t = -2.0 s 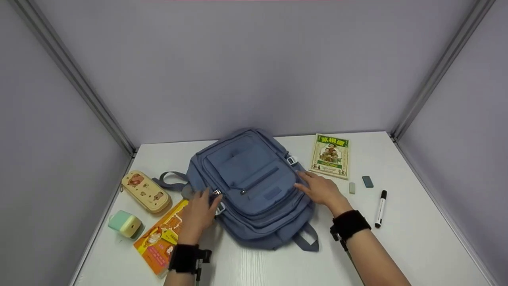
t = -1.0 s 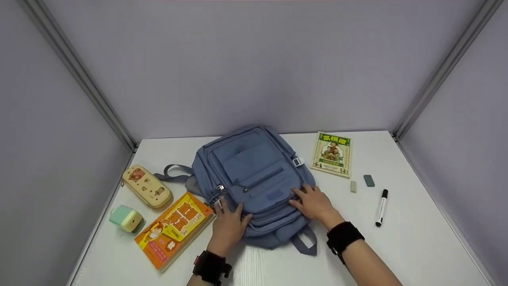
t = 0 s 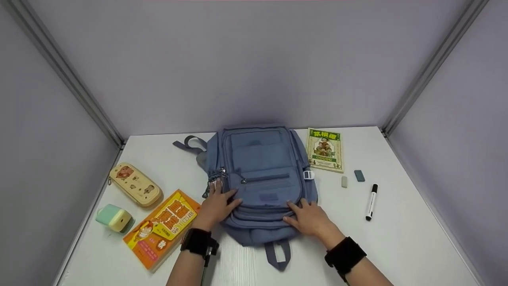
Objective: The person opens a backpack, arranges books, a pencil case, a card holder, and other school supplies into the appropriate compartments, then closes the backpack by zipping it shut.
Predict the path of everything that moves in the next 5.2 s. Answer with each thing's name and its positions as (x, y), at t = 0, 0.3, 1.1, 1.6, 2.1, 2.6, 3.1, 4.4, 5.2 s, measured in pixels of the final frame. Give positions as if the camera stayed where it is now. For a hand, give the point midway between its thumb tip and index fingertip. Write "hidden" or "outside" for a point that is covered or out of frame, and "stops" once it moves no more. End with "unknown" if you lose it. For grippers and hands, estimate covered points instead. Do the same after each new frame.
left hand: (237, 194) (236, 192) (208, 180) (209, 185) (208, 184) (210, 184) (212, 196) (212, 212) (231, 228)
right hand: (284, 211) (282, 209) (264, 194) (259, 197) stops

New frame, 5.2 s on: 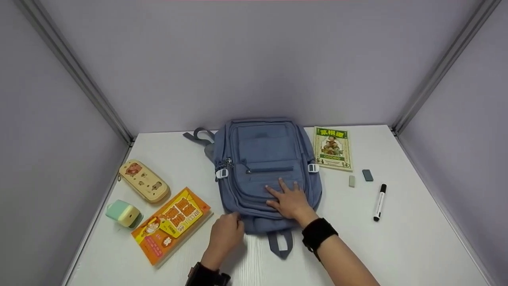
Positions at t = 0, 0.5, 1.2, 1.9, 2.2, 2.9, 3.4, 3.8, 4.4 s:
left hand: (237, 225) (234, 224) (238, 227) (238, 217) (240, 207) (240, 207) (239, 208) (240, 210) (269, 208)
right hand: (266, 195) (263, 198) (238, 223) (239, 223) (242, 224) (265, 221) (294, 218) (300, 217) (295, 218)

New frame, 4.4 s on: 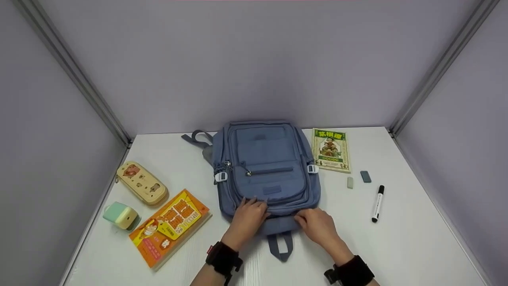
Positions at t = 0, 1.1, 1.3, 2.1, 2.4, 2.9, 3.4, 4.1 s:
left hand: (268, 209) (263, 209) (263, 209) (264, 212) (264, 212) (263, 212) (262, 210) (252, 208)
right hand: (294, 220) (324, 205) (328, 200) (325, 178) (322, 174) (317, 171) (281, 206) (280, 208)

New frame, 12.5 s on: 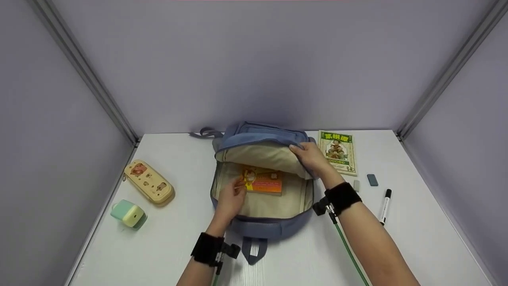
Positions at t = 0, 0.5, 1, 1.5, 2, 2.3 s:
left hand: (243, 181) (239, 166) (237, 173) (237, 188) (243, 177) (240, 175)
right hand: (295, 150) (294, 157) (289, 172) (291, 172) (292, 161) (294, 156)

